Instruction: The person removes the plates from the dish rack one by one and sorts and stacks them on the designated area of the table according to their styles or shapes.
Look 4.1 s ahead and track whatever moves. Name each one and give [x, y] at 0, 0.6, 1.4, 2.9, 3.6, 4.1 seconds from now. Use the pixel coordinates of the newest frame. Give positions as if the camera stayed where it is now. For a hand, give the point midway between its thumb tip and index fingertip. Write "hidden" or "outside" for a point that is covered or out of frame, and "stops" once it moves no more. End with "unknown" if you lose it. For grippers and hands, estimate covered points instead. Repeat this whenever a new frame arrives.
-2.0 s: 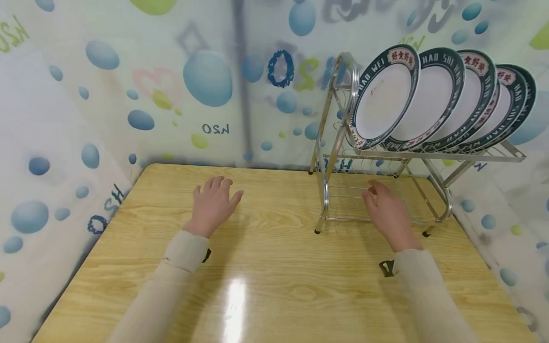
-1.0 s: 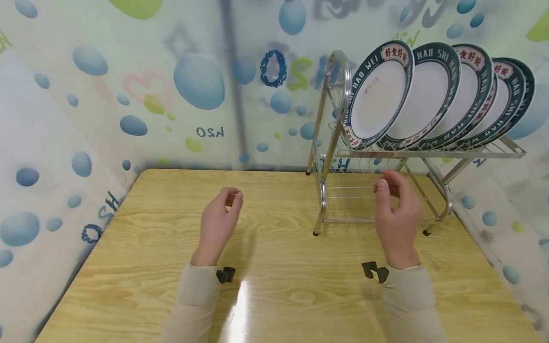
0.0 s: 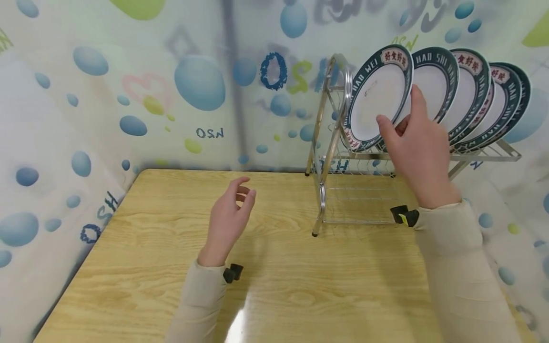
white plate with green lettered rim and a stain: [378, 98] [379, 98] [395, 83] [410, 114] [373, 145] [352, 152]
left hand: [248, 185] [257, 181] [274, 188] [286, 207] [284, 198] [278, 196]
right hand: [397, 100] [394, 107] [412, 107] [406, 165] [377, 188] [362, 192]

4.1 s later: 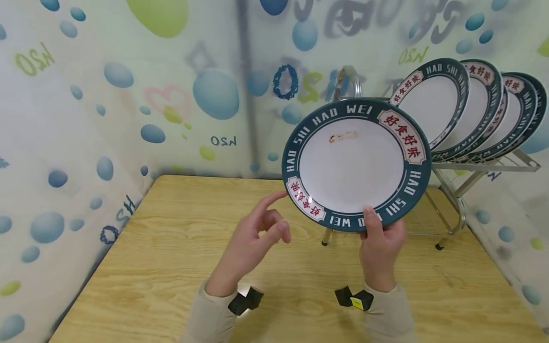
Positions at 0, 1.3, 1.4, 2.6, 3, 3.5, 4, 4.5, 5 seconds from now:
white plate with green lettered rim and a stain: [355, 165] [306, 188] [302, 192] [298, 205] [295, 205] [295, 208] [294, 207] [287, 206] [282, 205]
left hand: [283, 209] [260, 206] [257, 205] [251, 190] [249, 191] [251, 192] [251, 193] [243, 192] [237, 192]
right hand: [366, 204] [332, 213] [332, 214] [332, 207] [329, 207] [329, 206] [327, 207] [324, 205] [322, 205]

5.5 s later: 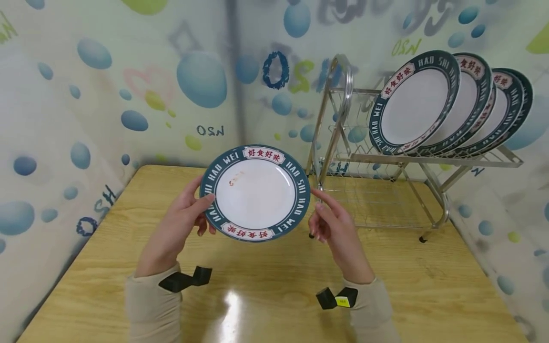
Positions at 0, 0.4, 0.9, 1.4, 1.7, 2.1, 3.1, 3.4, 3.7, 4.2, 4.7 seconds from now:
white plate with green lettered rim and a stain: [255, 193] [242, 187] [222, 182] [210, 181] [199, 182] [193, 182] [169, 192] [170, 197] [169, 199] [166, 202] [165, 204]
left hand: [207, 183] [194, 181] [178, 179] [168, 181] [160, 182] [151, 183] [129, 201] [136, 207] [136, 209] [133, 212] [134, 215]
right hand: [311, 196] [313, 197] [335, 192] [380, 186] [423, 179] [453, 160] [441, 114] [443, 109] [442, 112] [441, 117] [446, 115]

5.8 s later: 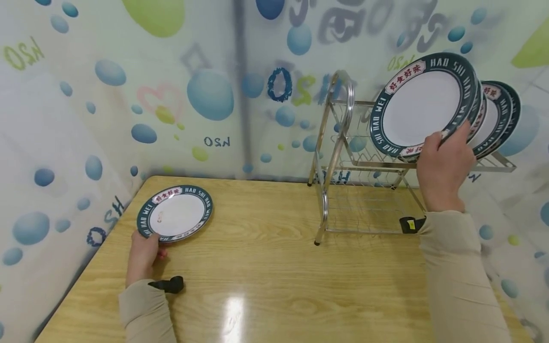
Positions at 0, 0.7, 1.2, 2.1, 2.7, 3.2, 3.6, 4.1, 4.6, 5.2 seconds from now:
white plate with green lettered rim: [423, 107] [438, 98] [451, 103] [409, 143] [386, 152] [369, 158] [358, 161] [330, 169] [313, 176] [302, 181]
left hand: [147, 234] [133, 224] [145, 210] [193, 193] [215, 190] [236, 196] [243, 197] [257, 199] [258, 199] [257, 208]
right hand: [449, 123] [461, 124] [467, 136] [416, 182] [396, 191] [383, 195] [371, 197] [351, 199] [336, 201] [328, 203]

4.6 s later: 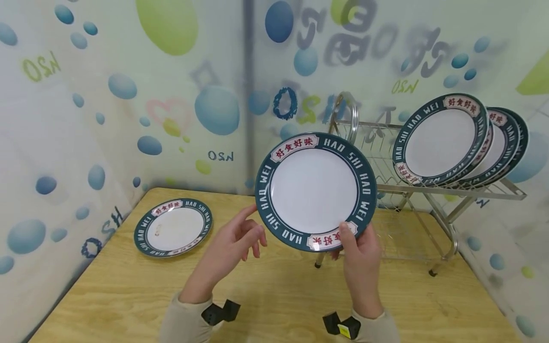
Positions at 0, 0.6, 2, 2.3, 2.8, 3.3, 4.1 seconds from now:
white plate with green lettered rim: [316, 192] [305, 197] [295, 201] [291, 203] [288, 202] [281, 198] [261, 190]
left hand: [259, 214] [258, 224] [254, 224] [252, 220] [247, 217] [242, 211] [225, 205]
right hand: [339, 220] [330, 221] [321, 223] [320, 223] [325, 216] [345, 209] [373, 209]

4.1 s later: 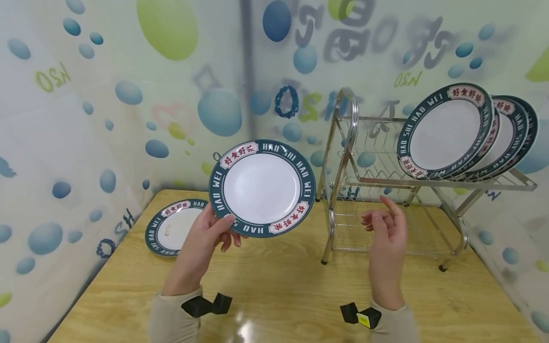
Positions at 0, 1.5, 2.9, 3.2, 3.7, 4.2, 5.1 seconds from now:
white plate with green lettered rim: [262, 189] [205, 184] [176, 195] [174, 201] [176, 208] [178, 214] [175, 223]
left hand: [228, 204] [178, 199] [156, 208] [154, 212] [155, 217] [157, 220] [148, 235]
right hand: [375, 205] [451, 180] [478, 140] [478, 136] [476, 136] [473, 137] [479, 139]

